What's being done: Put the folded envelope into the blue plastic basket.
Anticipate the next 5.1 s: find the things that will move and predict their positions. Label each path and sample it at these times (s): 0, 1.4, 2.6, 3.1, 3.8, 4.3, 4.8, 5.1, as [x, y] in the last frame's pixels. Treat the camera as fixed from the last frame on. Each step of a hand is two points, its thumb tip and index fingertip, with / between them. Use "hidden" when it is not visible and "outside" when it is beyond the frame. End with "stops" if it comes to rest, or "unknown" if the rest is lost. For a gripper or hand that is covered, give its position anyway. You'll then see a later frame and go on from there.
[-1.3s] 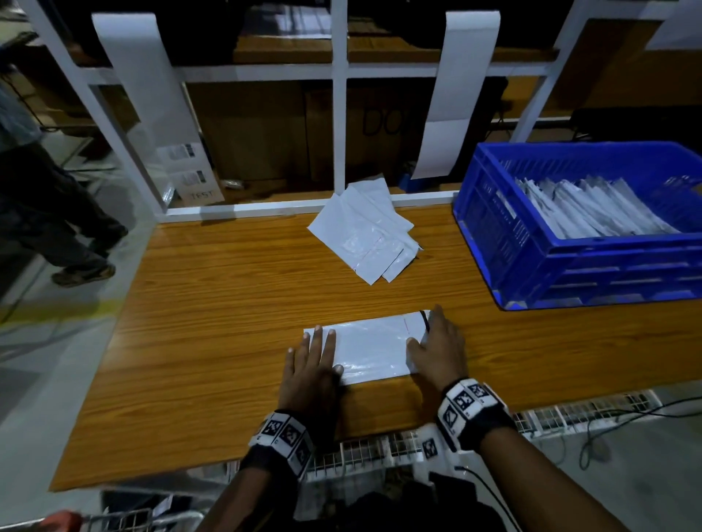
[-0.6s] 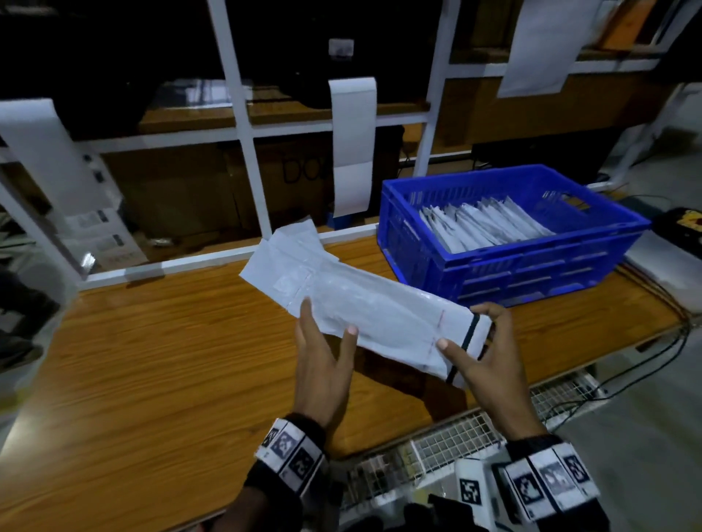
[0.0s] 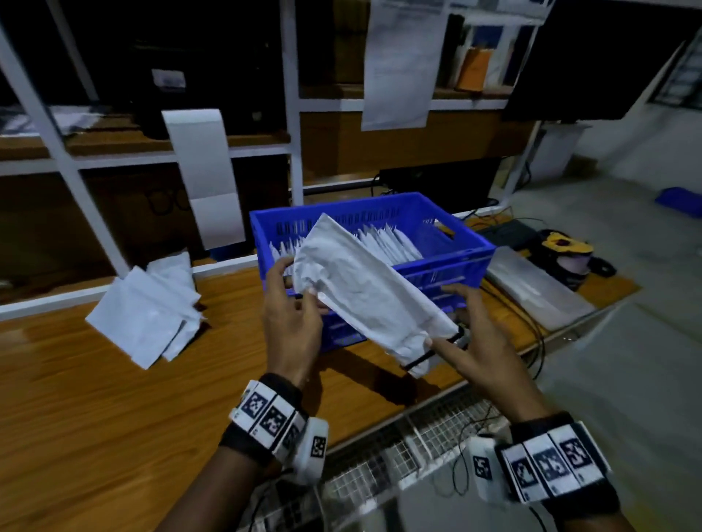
white envelope with black stripe: [367, 294] [438, 201] [426, 216] [419, 226] [411, 238] [405, 252] [414, 238] [414, 238]
left hand: [311, 289]/[295, 258] [414, 228]/[410, 220] [403, 236]/[400, 245] [402, 237]/[402, 239] [393, 233]/[391, 213] [392, 234]/[394, 216] [391, 225]/[392, 206] [385, 205]/[381, 198]
right hand: [428, 338]/[441, 294] [456, 206]/[454, 204] [430, 212]/[424, 208] unknown

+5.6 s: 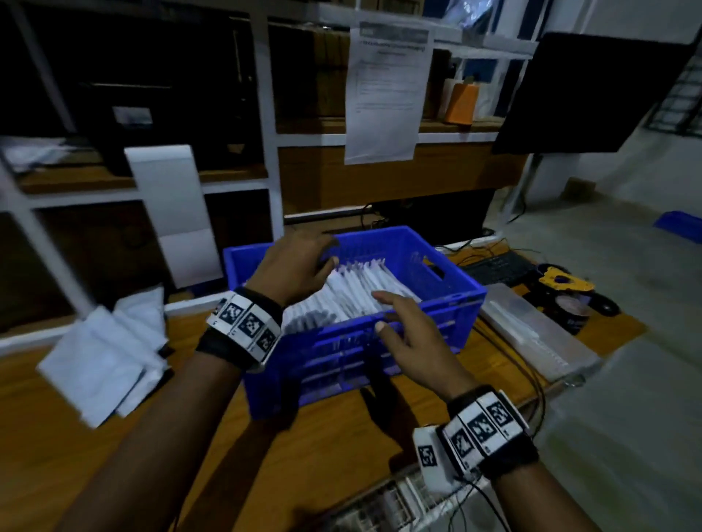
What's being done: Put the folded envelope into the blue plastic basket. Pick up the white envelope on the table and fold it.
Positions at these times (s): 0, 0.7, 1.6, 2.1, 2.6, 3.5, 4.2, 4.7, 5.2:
plain white envelope: [86, 370] [86, 370] [72, 368] [74, 374] [114, 403] [172, 489] [170, 472] [170, 471] [159, 471]
left hand: [336, 258]/[336, 243] [84, 447]/[71, 408] [18, 500]/[17, 468] [15, 502]/[12, 468] [31, 498]/[32, 477] [135, 496]/[136, 485] [126, 495]/[142, 449] [133, 494]/[141, 458] [134, 511]/[142, 471]
right hand: [379, 322]/[372, 292] [157, 407]/[156, 371] [125, 403]/[135, 378] [129, 402]/[118, 419] [159, 437]/[170, 394] [249, 480]/[221, 480] [181, 476]/[193, 439] [186, 465]/[204, 429] [166, 480]/[171, 442]

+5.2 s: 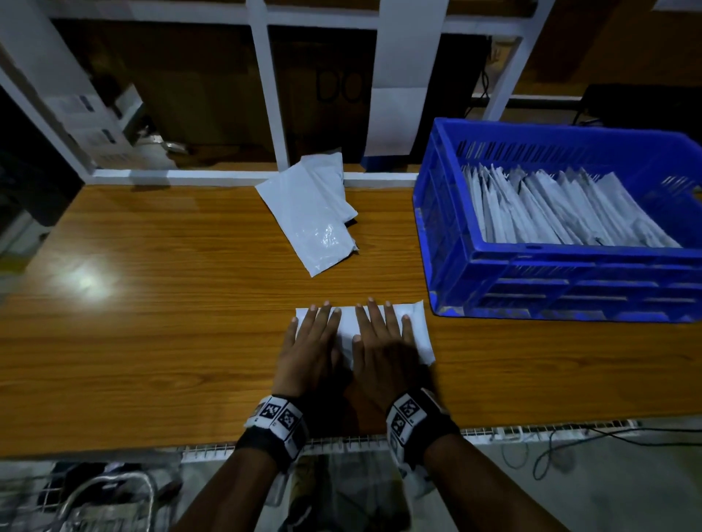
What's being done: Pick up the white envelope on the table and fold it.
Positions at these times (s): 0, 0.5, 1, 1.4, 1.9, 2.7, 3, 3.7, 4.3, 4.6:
plain white envelope: [355, 329] [357, 331] [365, 337] [356, 335] [360, 338] [366, 354] [366, 316] [356, 344] [354, 351] [364, 368]
left hand: [334, 352]/[334, 322] [339, 342]/[335, 313] [333, 343]/[330, 306] [334, 338]/[331, 306] [334, 344]/[331, 313] [332, 356]/[326, 326] [325, 334]/[329, 316] [351, 345]/[348, 312] [325, 341]/[328, 307] [332, 339]/[338, 323]
right hand: [361, 339]/[362, 307] [358, 336]/[357, 308] [385, 339]/[389, 308] [370, 322]/[373, 292] [384, 345]/[381, 317] [392, 355]/[403, 314] [419, 326]/[401, 319] [363, 340]/[361, 315] [386, 338]/[390, 314] [392, 348]/[393, 327]

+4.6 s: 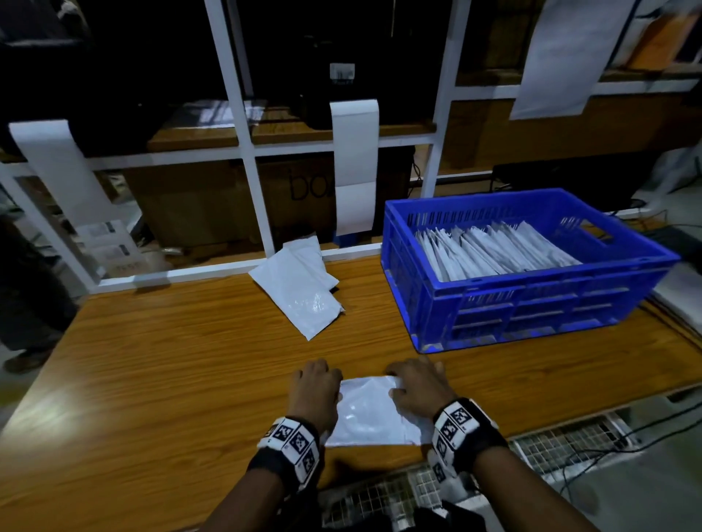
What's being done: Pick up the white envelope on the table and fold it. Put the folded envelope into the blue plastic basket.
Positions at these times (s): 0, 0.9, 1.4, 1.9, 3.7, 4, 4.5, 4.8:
plain white envelope: [370, 411] [563, 273] [611, 194] [611, 174] [577, 242] hidden hidden hidden
left hand: [337, 388]/[340, 374] [508, 270]/[510, 217] [531, 252]/[523, 245] [540, 244]/[520, 247] [507, 228]/[507, 244] [502, 228]/[498, 245] [337, 271]/[337, 269] [307, 339]/[305, 318]
right hand: [390, 388]/[387, 370] [603, 275]/[610, 258] [648, 198]/[632, 176] [633, 192]/[626, 165] [578, 235]/[570, 236] [562, 209]/[556, 222] [402, 225]/[395, 227] [341, 294]/[341, 285]

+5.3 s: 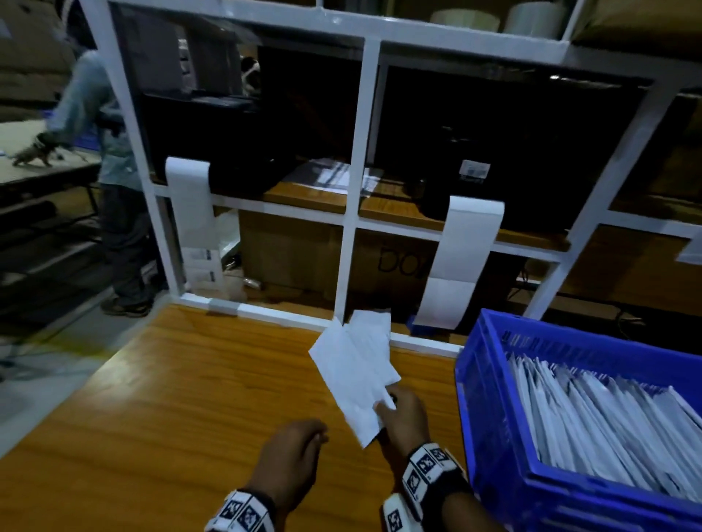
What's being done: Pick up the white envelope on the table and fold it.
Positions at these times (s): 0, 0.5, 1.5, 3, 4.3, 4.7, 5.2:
white envelope with black stripe: [352, 380] [357, 450] [363, 443] [366, 463] [375, 506] [375, 506] outside
left hand: [322, 434]/[334, 429] [354, 461]/[350, 419] [372, 445]/[369, 423] [340, 468]/[335, 407] outside/[358, 493] [340, 505]/[337, 459] outside/[357, 493]
right hand: [377, 405]/[375, 399] [420, 478]/[397, 478] [379, 435]/[379, 410] [389, 452]/[398, 422] [395, 523]/[398, 490] [418, 515]/[429, 480] outside/[433, 516]

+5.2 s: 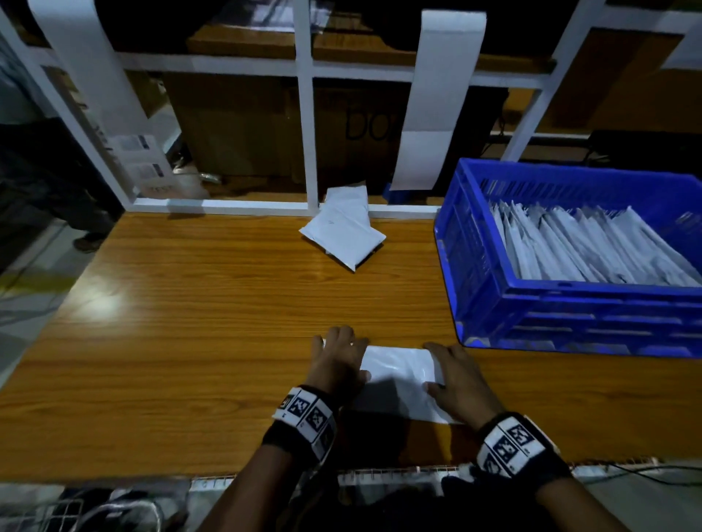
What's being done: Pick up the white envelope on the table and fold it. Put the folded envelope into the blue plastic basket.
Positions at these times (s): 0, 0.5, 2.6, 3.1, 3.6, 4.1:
white envelope with black stripe: [395, 382] [550, 443] outside [679, 238] [656, 247] hidden
left hand: [366, 377]/[360, 339] [514, 402]/[519, 399] [671, 265]/[653, 246] [656, 257]/[636, 248] [652, 248]/[632, 243] [659, 191]/[643, 183]
right hand: [422, 384]/[426, 342] [583, 452]/[613, 447] outside unknown

